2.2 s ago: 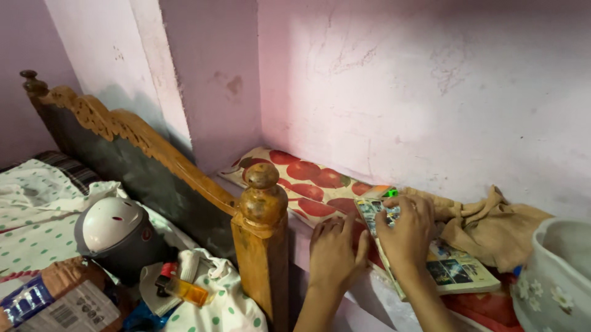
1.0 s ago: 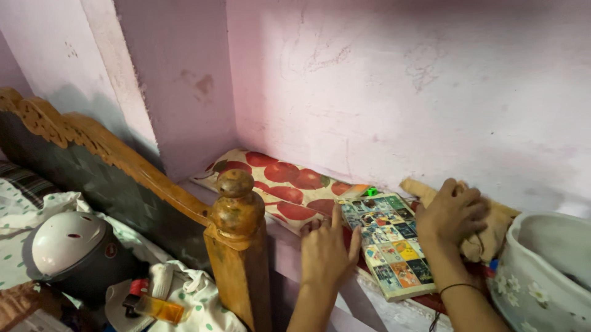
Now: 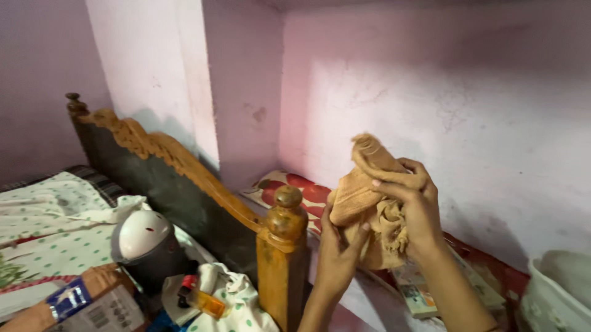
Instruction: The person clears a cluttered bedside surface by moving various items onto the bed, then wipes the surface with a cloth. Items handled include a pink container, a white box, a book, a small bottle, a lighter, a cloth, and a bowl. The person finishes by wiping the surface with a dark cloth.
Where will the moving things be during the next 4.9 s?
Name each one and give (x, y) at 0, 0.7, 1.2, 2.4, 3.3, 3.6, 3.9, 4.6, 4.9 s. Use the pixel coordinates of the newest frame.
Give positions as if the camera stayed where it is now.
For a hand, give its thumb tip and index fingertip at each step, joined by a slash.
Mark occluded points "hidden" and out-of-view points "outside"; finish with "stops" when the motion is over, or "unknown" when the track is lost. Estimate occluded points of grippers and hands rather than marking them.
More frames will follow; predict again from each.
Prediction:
tan cloth: (374, 207) (190, 229) (98, 309) outside stops
book with colourful collage cover: (429, 281) (429, 281) (429, 281) (429, 281) (429, 281) (429, 281) (429, 281) (414, 251) (390, 218)
left hand: (368, 224)/(339, 198) (207, 237)/(175, 211) (87, 311)/(54, 277) (144, 276)/(145, 242) (354, 244)/(355, 206) (384, 255)/(378, 230) (383, 251)/(373, 238) (387, 257)/(378, 256) (361, 237)/(359, 233)
right hand: (377, 184)/(391, 161) (207, 220)/(218, 198) (160, 275)/(161, 275) (157, 263)/(158, 248) (358, 226)/(361, 216) (400, 237)/(405, 232) (407, 262)/(444, 242) (416, 236)/(447, 207) (399, 196)/(423, 165)

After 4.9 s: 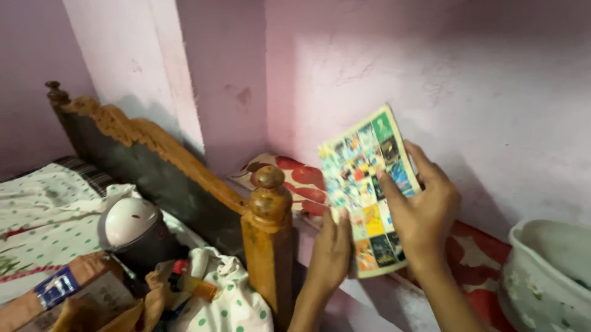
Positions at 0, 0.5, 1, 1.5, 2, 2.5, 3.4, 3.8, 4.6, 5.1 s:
book with colourful collage cover: (369, 192) (180, 210) outside outside outside outside stops
translucent amber phone case: hidden (400, 259) (400, 259) (400, 259) (400, 259) (400, 259) (412, 245) (416, 240) (397, 221) (344, 199)
left hand: (344, 214)/(344, 210) (148, 217)/(149, 213) outside outside (1, 329)/outside (87, 269)/(64, 255) (350, 222)/(345, 206) (367, 226)/(347, 209) (386, 232)/(364, 232) (332, 202)/(341, 213)
right hand: (379, 169)/(402, 136) (204, 212)/(226, 165) (55, 327)/(79, 273) outside outside/(47, 324) (104, 290)/(103, 258) (357, 215)/(360, 199) (398, 239)/(416, 229) (385, 254)/(400, 229) (387, 240)/(405, 209)

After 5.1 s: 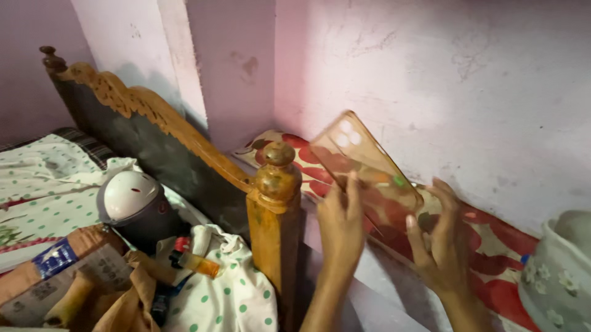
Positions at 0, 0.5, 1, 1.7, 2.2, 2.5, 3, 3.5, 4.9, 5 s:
translucent amber phone case: (366, 173) (166, 180) (151, 245) (168, 260) stops
small clear and orange packet: (375, 177) (375, 177) (375, 177) (375, 177) hidden hidden hidden hidden (271, 120) (250, 129)
left hand: (354, 176)/(360, 188) (158, 181)/(177, 176) (157, 231)/(152, 237) (285, 158)/(260, 128) (288, 166)/(291, 148) (287, 164)/(289, 148) (286, 166)/(290, 149) (284, 164)/(288, 151) (259, 147)/(242, 142) (243, 148)/(208, 139)
right hand: (411, 218)/(433, 186) (258, 180)/(265, 140) (253, 177)/(258, 143) (278, 196)/(278, 149) (354, 189)/(371, 164) (351, 195)/(367, 181) (361, 198)/(359, 186) (351, 196)/(359, 196) (261, 132)/(250, 122) (251, 137)/(234, 127)

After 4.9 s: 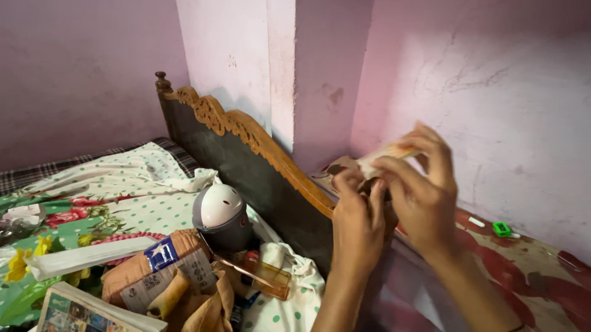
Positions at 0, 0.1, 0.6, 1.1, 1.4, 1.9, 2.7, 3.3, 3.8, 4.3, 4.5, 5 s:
small clear and orange packet: (388, 155) (364, 162) (270, 211) hidden hidden hidden hidden hidden hidden hidden hidden hidden
green pencil sharpener: (501, 229) (501, 229) (501, 229) (501, 229) (501, 229) (501, 229) (498, 234) (427, 193) (319, 187) (265, 259) (289, 269) (289, 269)
left hand: (379, 182)/(358, 174) (365, 182)/(328, 169) (261, 221)/(262, 223) (262, 254)/(233, 259) (284, 220)/(274, 221) (403, 211)/(408, 178) (401, 210)/(401, 186) (423, 197)/(397, 167) (328, 190)/(345, 185) (273, 257)/(257, 259) (279, 250)/(259, 239) (406, 209)/(400, 173)
right hand: (384, 167)/(378, 158) (372, 171)/(360, 161) (343, 203)/(347, 196) (339, 205)/(345, 202) (342, 222)/(339, 211) (445, 219)/(431, 194) (477, 240)/(484, 236) (426, 203)/(449, 184) (352, 217)/(354, 186) (348, 215)/(354, 204) (348, 214)/(353, 202) (427, 216)/(438, 199)

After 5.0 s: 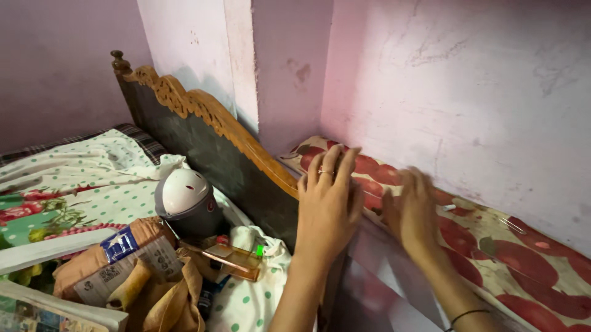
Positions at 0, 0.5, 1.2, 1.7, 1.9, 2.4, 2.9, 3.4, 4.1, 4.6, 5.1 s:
small white chalk-like piece: hidden hidden (383, 180) (273, 197) hidden hidden hidden hidden hidden hidden hidden
small white cap-like piece: (449, 207) (419, 200) (381, 191) hidden hidden hidden hidden hidden hidden hidden hidden
small pink piece: (543, 245) (543, 245) (543, 245) (543, 245) hidden hidden hidden hidden hidden hidden (493, 241)
left hand: (357, 181)/(351, 144) (352, 182)/(350, 153) (349, 179)/(342, 150) (253, 188)/(282, 173) (242, 228)/(260, 215) (227, 237)/(214, 232) (232, 230)/(225, 217) (342, 203)/(337, 180) (465, 243)/(442, 250) (458, 231)/(442, 244) (454, 231)/(442, 243)
right hand: (385, 188)/(396, 171) (392, 201)/(394, 205) (386, 180)/(390, 174) (285, 214)/(273, 198) (255, 248)/(235, 235) (262, 264)/(260, 258) (257, 258)/(253, 253) (381, 185)/(378, 180) (487, 242)/(538, 225) (513, 249)/(510, 248) (496, 244)/(494, 248)

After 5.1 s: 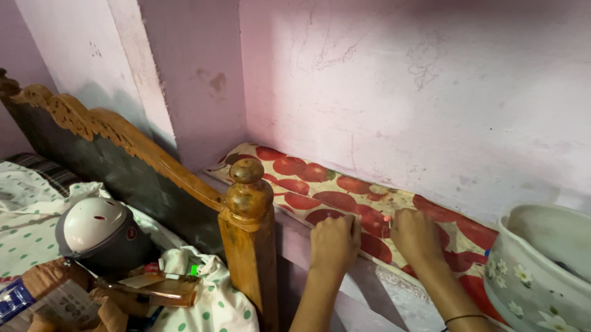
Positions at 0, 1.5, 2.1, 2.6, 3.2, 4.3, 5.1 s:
small pink piece: (387, 219) (348, 205) hidden hidden hidden hidden hidden
pale floral plastic bowl: (542, 270) (542, 270) (542, 270) (542, 270) (542, 270) (574, 281) (215, 326)
left hand: (359, 217)/(353, 229) (346, 207)/(324, 195) (162, 282)/(175, 270) (113, 319)/(107, 303) (185, 233)/(168, 212) outside/(515, 258) outside/(128, 330)
right hand: (399, 221)/(399, 224) (358, 212)/(351, 192) (168, 294)/(165, 278) (163, 322)/(157, 306) (234, 225)/(229, 211) outside (272, 235)/(275, 220)

